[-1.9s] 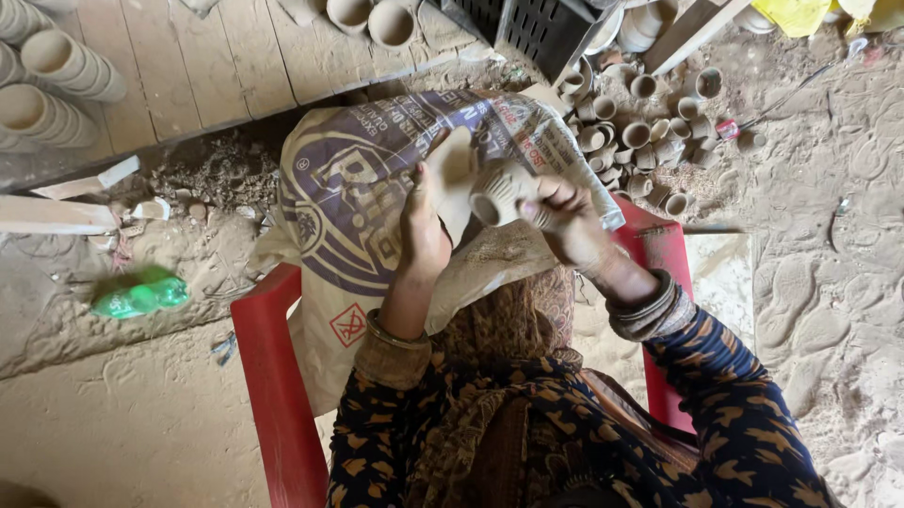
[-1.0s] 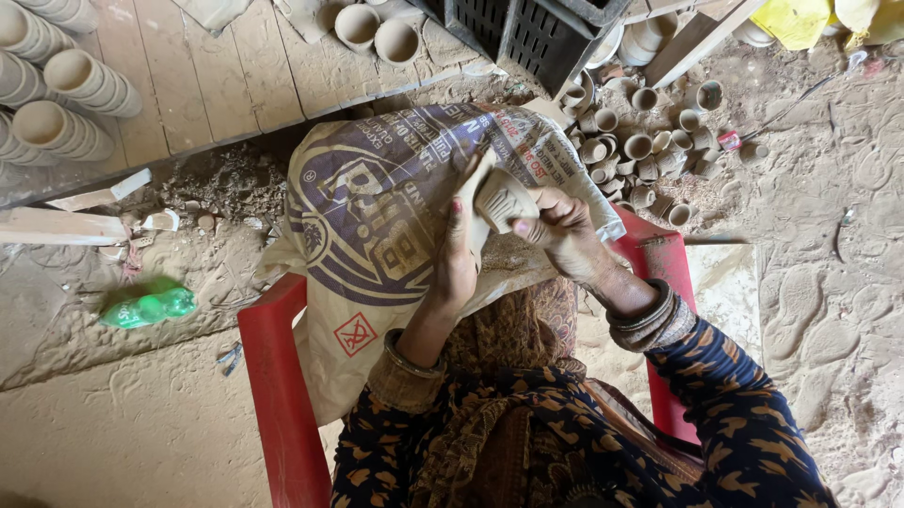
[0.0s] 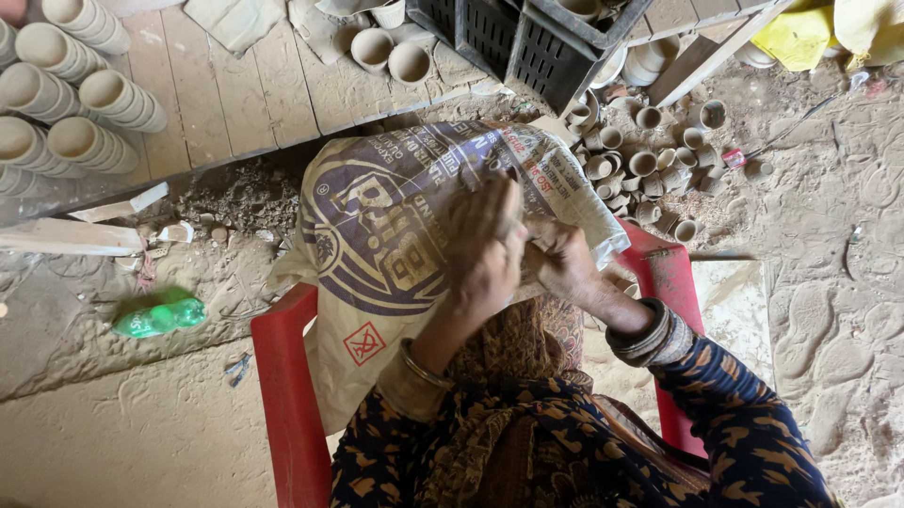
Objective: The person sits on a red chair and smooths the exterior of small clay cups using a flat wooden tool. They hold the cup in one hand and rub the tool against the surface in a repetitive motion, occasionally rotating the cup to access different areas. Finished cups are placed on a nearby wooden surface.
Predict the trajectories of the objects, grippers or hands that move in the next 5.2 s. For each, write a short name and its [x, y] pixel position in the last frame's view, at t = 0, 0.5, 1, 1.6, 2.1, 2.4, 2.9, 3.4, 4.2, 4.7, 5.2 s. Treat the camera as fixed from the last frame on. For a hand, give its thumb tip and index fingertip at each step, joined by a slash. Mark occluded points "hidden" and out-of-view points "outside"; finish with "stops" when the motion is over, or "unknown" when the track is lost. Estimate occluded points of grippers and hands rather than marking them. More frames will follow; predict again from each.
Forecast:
flat beige sanding piece: [514, 219] [520, 225] [474, 208] [486, 253] [496, 227] [502, 232] [500, 250] [486, 214] [513, 233] [529, 245] [478, 216]
small ribbed clay cup: [516, 227] [506, 232] [496, 237] [499, 233] [516, 228] [520, 239] [505, 239] [507, 259] hidden hidden [508, 244]
left hand: [520, 224]/[513, 190] [511, 212]/[506, 180] [455, 207]/[479, 193] [463, 219]/[498, 208] [495, 240]/[492, 199] [513, 223]/[510, 190] [493, 215]/[530, 199] [493, 219]/[498, 200] [498, 247]/[486, 206] [494, 235]/[495, 210] [482, 229]/[490, 201]
right hand: [519, 240]/[513, 230] [521, 241]/[510, 222] [517, 257]/[505, 238] [511, 263]/[503, 235] [521, 252]/[514, 233] [518, 254]/[507, 238] [513, 274]/[505, 248] [514, 269]/[509, 254] [514, 263]/[513, 248] [517, 264]/[515, 262] [512, 267]/[505, 251]

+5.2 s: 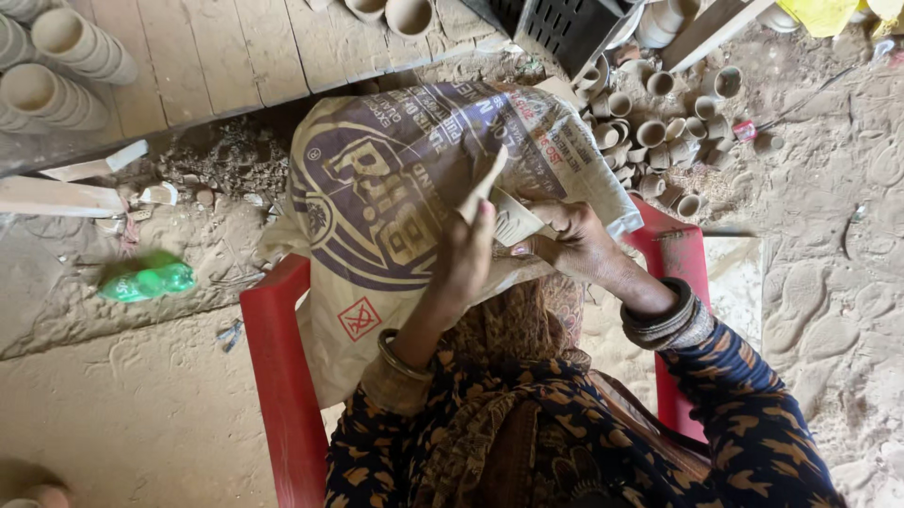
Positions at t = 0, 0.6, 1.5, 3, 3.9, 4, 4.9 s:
flat beige sanding piece: [483, 190] [485, 230] [464, 184] [506, 168] [299, 171] [306, 179] [369, 217]
small ribbed clay cup: [514, 220] [514, 223] [523, 195] [532, 196] [530, 153] [499, 146] [206, 128]
left hand: [487, 205]/[495, 174] [462, 207]/[499, 193] [468, 204]/[468, 175] [515, 176]/[511, 139] [261, 163]/[284, 129] [268, 173]/[289, 139] [334, 204]/[361, 194]
right hand: [518, 245]/[510, 228] [524, 250]/[515, 219] [527, 232]/[520, 213] [529, 226]/[522, 204] [570, 152]/[551, 128] [541, 141]/[523, 123] [253, 152]/[250, 140]

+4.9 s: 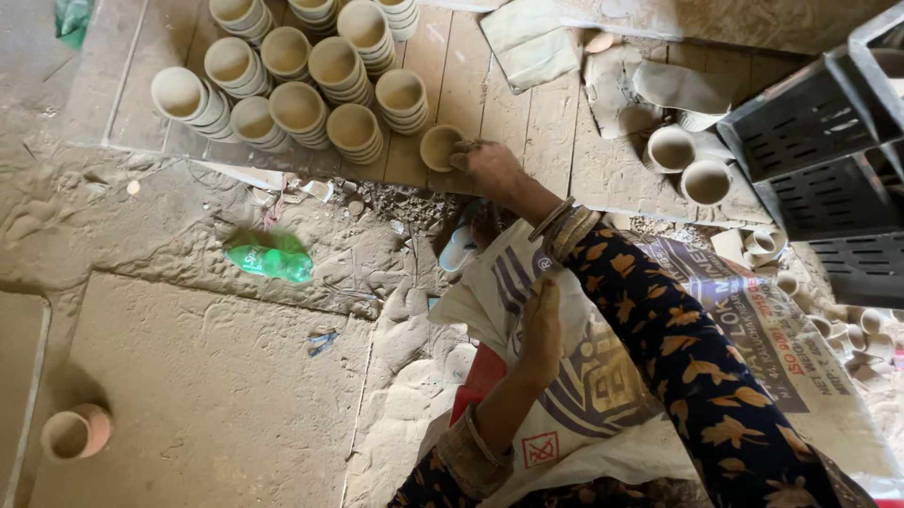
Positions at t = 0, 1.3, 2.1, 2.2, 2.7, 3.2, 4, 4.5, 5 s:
flat beige sanding piece: [568, 308] [548, 292] [554, 296] [548, 297] [554, 297] [567, 299] [558, 304] [558, 317] [570, 314]
small ribbed clay cup: [705, 182] [705, 182] [705, 182] [705, 182] [705, 182] [705, 182] [705, 182] [701, 199] [879, 309]
left hand: [546, 283]/[560, 277] [531, 287]/[532, 261] [539, 284]/[535, 259] [539, 291]/[530, 258] [543, 308]/[541, 269] [559, 281]/[558, 269] [532, 321]/[538, 286] [537, 305]/[547, 290] [552, 287]/[570, 284]
right hand: [456, 179]/[457, 167] [770, 429]/[765, 414] [770, 433]/[767, 412] [772, 433]/[769, 412] [774, 431]/[770, 407] [782, 424]/[782, 393] [664, 297]/[656, 263] [697, 217]/[694, 198] [882, 281]/[822, 264]

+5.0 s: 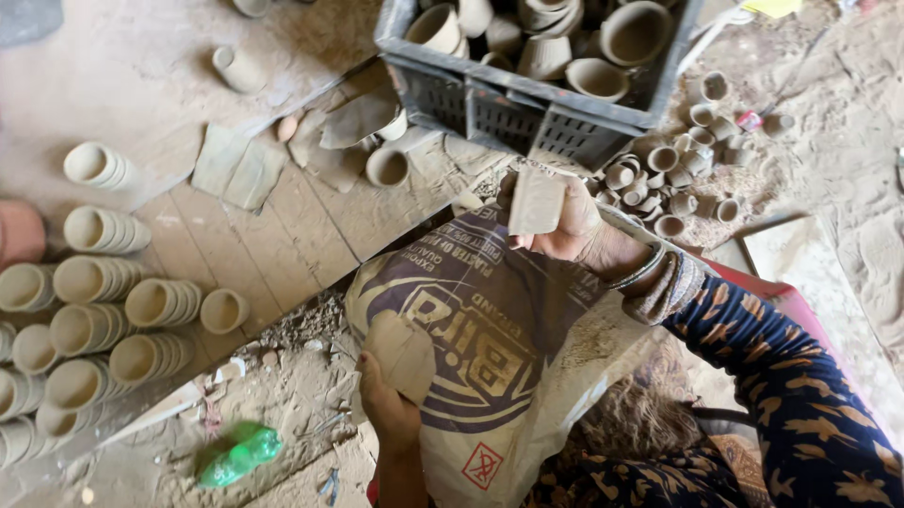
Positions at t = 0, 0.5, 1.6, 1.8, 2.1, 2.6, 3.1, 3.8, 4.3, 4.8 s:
flat beige sanding piece: [401, 356] [407, 354] [421, 354] [418, 360] [420, 349] [425, 347] [409, 340] [401, 348] [475, 302] [506, 295]
small ribbed clay cup: [535, 199] [708, 155] hidden hidden hidden hidden hidden hidden hidden hidden
small ribbed clay cup: [387, 167] [387, 167] [387, 167] [387, 167] [387, 167] [380, 183] [426, 211] [557, 244] [578, 247] hidden
left hand: [361, 356]/[388, 330] [367, 351]/[388, 324] [393, 369]/[400, 341] [399, 367]/[394, 336] [386, 351]/[413, 326] [391, 354]/[408, 333] [386, 349]/[390, 323] [381, 356]/[393, 318] [493, 324]/[462, 266] [613, 266]/[604, 229]
right hand: [541, 163]/[501, 183] [695, 156]/[702, 160] [560, 200]/[558, 194] [472, 248]/[469, 239] [431, 230]/[431, 213] [409, 193]/[412, 193] [468, 189]/[442, 217] [545, 172]/[517, 249] [566, 186]/[536, 243] [541, 201]/[567, 164]

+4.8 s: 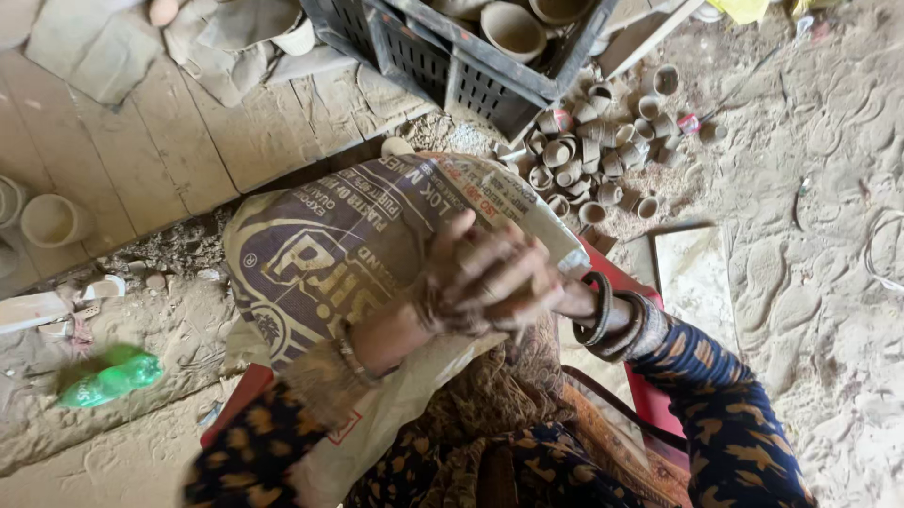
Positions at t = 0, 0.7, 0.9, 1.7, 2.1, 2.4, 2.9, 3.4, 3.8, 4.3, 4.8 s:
flat beige sanding piece: [429, 287] [465, 280] [475, 278] [479, 283] [481, 284] [482, 284] [469, 291] [453, 298] [466, 299] [478, 299] [489, 300]
left hand: [537, 278]/[531, 241] [517, 308]/[526, 265] [468, 208]/[494, 192] [465, 247]/[485, 227] [505, 308]/[519, 278] [464, 234]/[494, 222] [501, 312]/[514, 272] [457, 280]/[465, 242] [488, 265]/[496, 226] [536, 317]/[542, 265] [486, 225]/[515, 223]
right hand: [483, 194]/[514, 160] [501, 269]/[493, 262] [489, 261]/[477, 243] [491, 257]/[486, 238] [497, 286]/[496, 287] [487, 255]/[494, 253] [499, 292]/[484, 268] [479, 290]/[470, 274] [489, 286]/[482, 272] [514, 287]/[503, 280] [492, 292]/[477, 274]

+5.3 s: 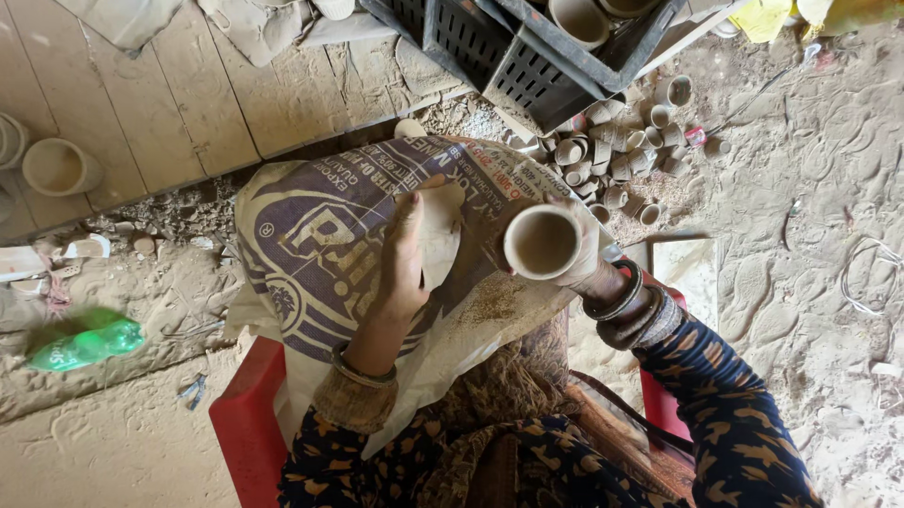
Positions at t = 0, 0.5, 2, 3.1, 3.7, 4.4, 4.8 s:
flat beige sanding piece: [439, 233] [459, 239] [475, 209] [513, 255] hidden hidden hidden
small ribbed clay cup: [542, 241] [535, 234] [529, 237] [531, 228] [512, 245] [511, 233] [504, 248]
left hand: [411, 195]/[439, 180] [441, 221]/[460, 197] [490, 220]/[491, 187] [525, 271]/[532, 252] [527, 269]/[529, 252] [521, 250]/[520, 240] [522, 264]/[522, 254]
right hand: [565, 200]/[519, 211] [562, 189]/[509, 196] [524, 242]/[522, 208] [536, 212]/[514, 203] [505, 247]/[501, 215] [503, 216]/[500, 200] [505, 227]/[496, 208]

